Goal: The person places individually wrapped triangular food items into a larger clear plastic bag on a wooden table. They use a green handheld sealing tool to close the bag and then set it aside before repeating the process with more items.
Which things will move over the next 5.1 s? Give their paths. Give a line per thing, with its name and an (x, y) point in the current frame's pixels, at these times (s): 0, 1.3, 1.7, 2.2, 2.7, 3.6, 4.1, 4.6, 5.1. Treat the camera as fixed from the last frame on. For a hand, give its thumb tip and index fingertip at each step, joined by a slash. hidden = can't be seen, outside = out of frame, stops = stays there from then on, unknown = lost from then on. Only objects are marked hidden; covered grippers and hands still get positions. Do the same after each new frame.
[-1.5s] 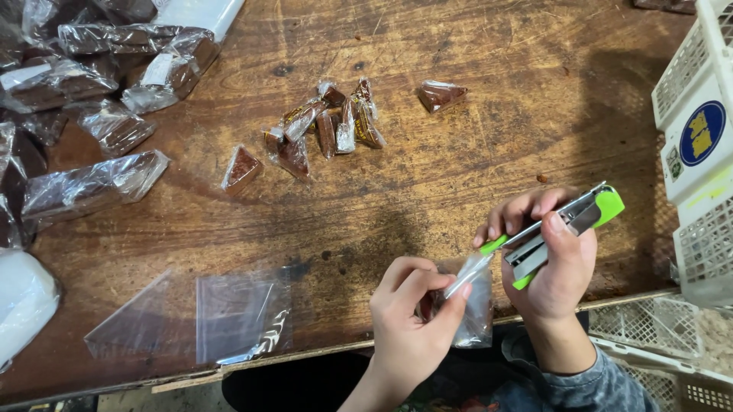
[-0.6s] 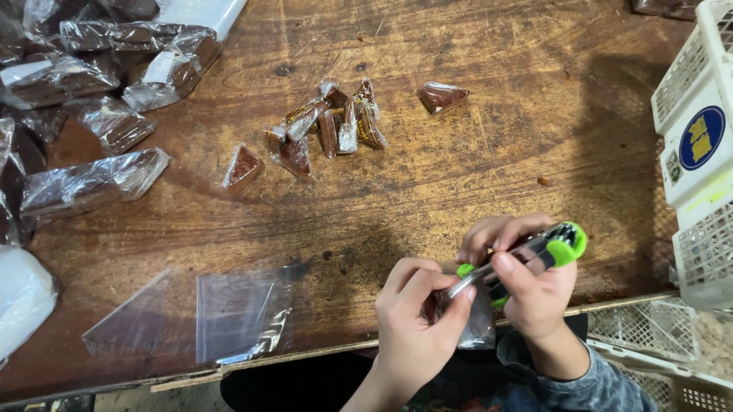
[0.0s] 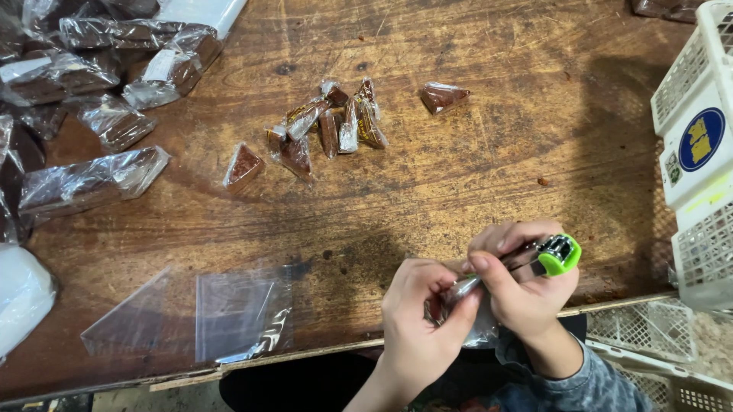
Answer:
green handheld stapler: (529, 261) (506, 292) (506, 292) (502, 288) (491, 215) (444, 241) (449, 236) stops
clear bag packed with brown triangles: (470, 311) (432, 318) (431, 319) (427, 314) (443, 302) (464, 284) (471, 265) (465, 257) (490, 205)
left hand: (474, 289)/(456, 288) (464, 305)/(452, 305) (465, 304)/(456, 309) (467, 311)/(456, 316) (447, 297)/(436, 295) (461, 292)/(440, 270) (433, 265)/(428, 262) (411, 262)/(409, 262) (394, 262)/(396, 262)
right hand: (477, 255)/(508, 247) (450, 276)/(474, 286) (452, 268)/(476, 287) (450, 274)/(472, 286) (499, 185)/(482, 188) (437, 249)/(443, 221) (525, 232)/(463, 219) (487, 255)/(492, 207) (538, 221)/(560, 174)

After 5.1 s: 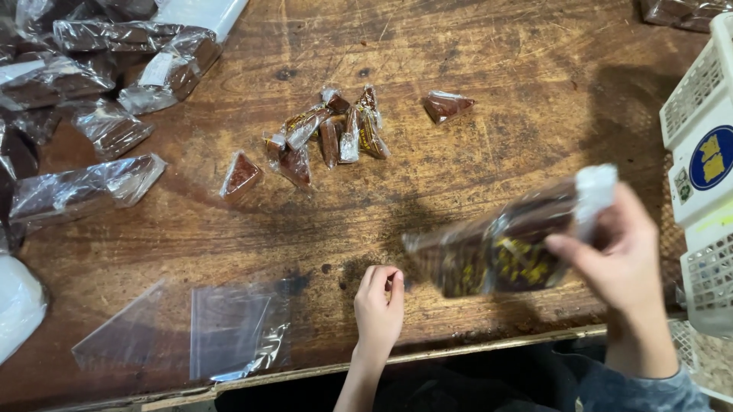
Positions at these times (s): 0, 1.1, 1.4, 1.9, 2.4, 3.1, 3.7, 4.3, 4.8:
green handheld stapler: (455, 253) (455, 253) (455, 253) (455, 253) (455, 253) (472, 225) (518, 240) stops
clear bag packed with brown triangles: (510, 243) (617, 108) (613, 123) (602, 115) (647, 34) stops
wrapped brown triangular snack: (372, 136) (372, 136) (372, 136) (372, 136) (372, 136) (372, 136) (364, 128) (419, 169) (419, 183)
left hand: (397, 275)/(399, 275) (405, 277)/(407, 277) (412, 281)/(412, 282) (415, 281)/(415, 285) (417, 280)/(416, 284) (297, 323)/(285, 326) (302, 317)/(290, 304) (303, 304)/(297, 298) (253, 185)/(236, 159)
right hand: (550, 241)/(573, 192) (595, 151)/(600, 144) (566, 178)/(575, 144) (567, 176)/(573, 166) (548, 132)/(562, 121) (472, 247)/(463, 240) (358, 141)/(360, 119) (415, 186)/(415, 180) (409, 206)/(408, 193)

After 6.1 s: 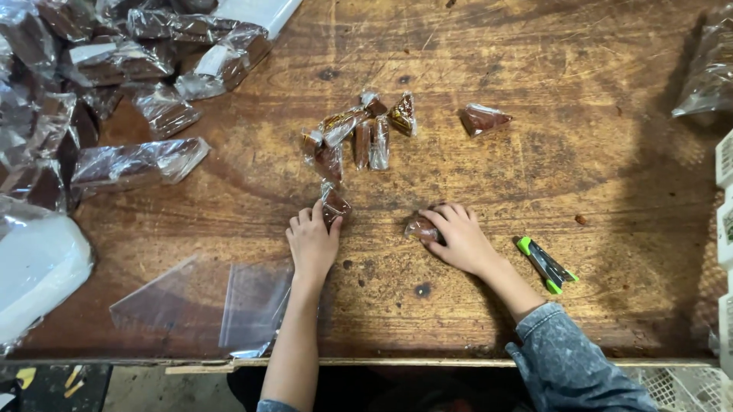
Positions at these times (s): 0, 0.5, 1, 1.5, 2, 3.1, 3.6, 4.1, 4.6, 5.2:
clear plastic bag: (259, 307) (259, 307) (259, 307) (259, 307) (310, 288) (260, 264) (294, 268) (306, 261) (299, 263) (302, 255)
wrapped brown triangular snack: (421, 227) (422, 228) (403, 265) (410, 239) (405, 243) (406, 243) (407, 239) (412, 223) (423, 219) (387, 253)
wrapped brown triangular snack: (333, 205) (331, 207) (397, 242) (416, 220) (410, 219) (411, 220) (412, 216) (418, 209) (426, 207) (391, 232)
left hand: (341, 222)/(320, 202) (345, 223)/(310, 208) (391, 249)/(393, 232) (341, 303)/(316, 302) (346, 280)/(321, 282) (237, 276)/(206, 271) (336, 291)/(337, 291) (351, 280)/(350, 269) (351, 282)/(352, 284) (351, 280)/(351, 275)
right hand: (423, 244)/(421, 213) (422, 245)/(423, 216) (409, 274)/(401, 253) (404, 249)/(401, 224) (397, 255)/(398, 221) (399, 252)/(397, 219) (399, 251)/(398, 219) (406, 243)/(404, 213) (416, 239)/(419, 215) (391, 269)/(378, 240)

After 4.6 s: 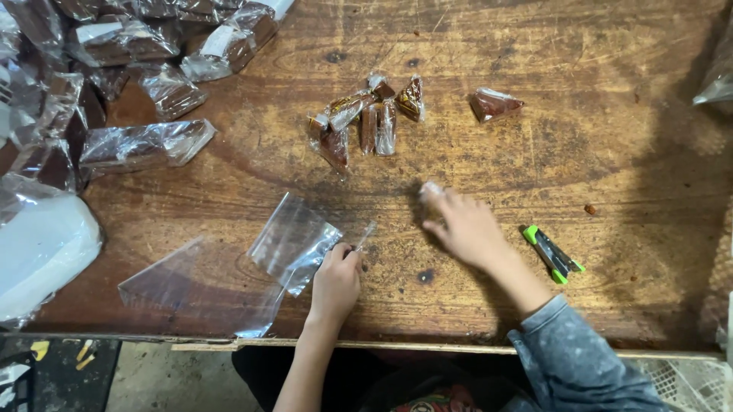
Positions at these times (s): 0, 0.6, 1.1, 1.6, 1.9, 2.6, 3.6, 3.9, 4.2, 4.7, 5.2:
clear plastic bag: (302, 244) (305, 235) (324, 219) (340, 221) (334, 220) (335, 218) (330, 224) stops
wrapped brown triangular snack: (428, 204) (390, 236) (402, 278) (402, 257) (389, 252) (360, 239) (355, 240) stops
wrapped brown triangular snack: (432, 191) (395, 216) (385, 264) (387, 239) hidden hidden hidden hidden hidden hidden hidden
left hand: (354, 265)/(355, 267) (354, 263)/(354, 258) (360, 273)/(364, 244) (378, 266)/(395, 243) (380, 272)/(396, 240) (387, 277)/(400, 246) stops
right hand: (420, 223)/(424, 199) (394, 252)/(382, 223) (388, 276)/(375, 253) (396, 238)/(391, 237) (391, 257)/(386, 234) (385, 261)/(374, 233) (386, 271)/(377, 258) (386, 269)/(376, 246) (388, 268)/(378, 241) (386, 266)/(380, 267) (393, 267)/(385, 272)

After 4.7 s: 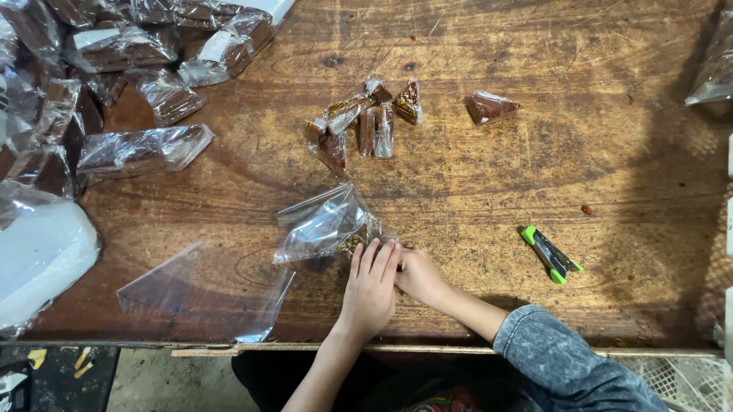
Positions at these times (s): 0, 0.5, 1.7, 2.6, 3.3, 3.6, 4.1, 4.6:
wrapped brown triangular snack: (490, 108) (490, 108) (490, 108) (490, 103) (475, 136) (470, 160) (473, 185) (475, 184)
wrapped brown triangular snack: (384, 133) (384, 133) (384, 133) (384, 133) (384, 133) (384, 133) (384, 133) (386, 118)
left hand: (387, 281)/(398, 247) (389, 280)/(398, 248) (390, 282)/(400, 248) (392, 281)/(402, 260) (390, 279)/(401, 260) (391, 260)/(396, 241) (391, 155)/(391, 136) (396, 151)/(393, 134)
right hand: (388, 269)/(381, 270) (394, 270)/(386, 275) (391, 278)/(386, 282) (472, 129)/(486, 97) (466, 150)/(465, 134) (459, 184)/(464, 165) (464, 208)/(464, 189) (466, 209)/(464, 192)

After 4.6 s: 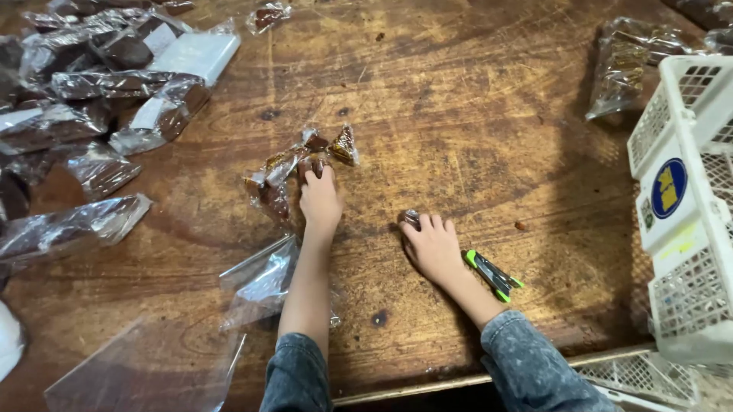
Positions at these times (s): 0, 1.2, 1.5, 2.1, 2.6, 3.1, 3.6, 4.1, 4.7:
clear plastic bag: (268, 286) (268, 286) (268, 286) (268, 286) (267, 292) (263, 291) (260, 290) (255, 291) (252, 295)
wrapped brown triangular snack: (410, 220) (408, 241) (391, 222) (411, 223) (391, 309) (365, 345) (333, 314) (327, 301) (315, 297)
wrapped brown triangular snack: (322, 166) (387, 246) (375, 225) (401, 215) (392, 286) (365, 323) (342, 292) hidden hidden
left hand: (336, 196)/(330, 180) (396, 267)/(383, 239) (438, 301)/(414, 249) (451, 330)/(431, 268) (333, 314)/(304, 280) (325, 306)/(319, 276) (326, 305)/(327, 280) (325, 305)/(322, 278) (320, 301)/(312, 276)
right hand: (409, 243)/(404, 227) (412, 226)/(407, 225) (404, 213)/(381, 223) (429, 203)/(409, 212) (405, 322)/(393, 294) (394, 354)/(377, 315) (336, 331)/(350, 286) (321, 306)/(349, 277) (333, 299)/(340, 299)

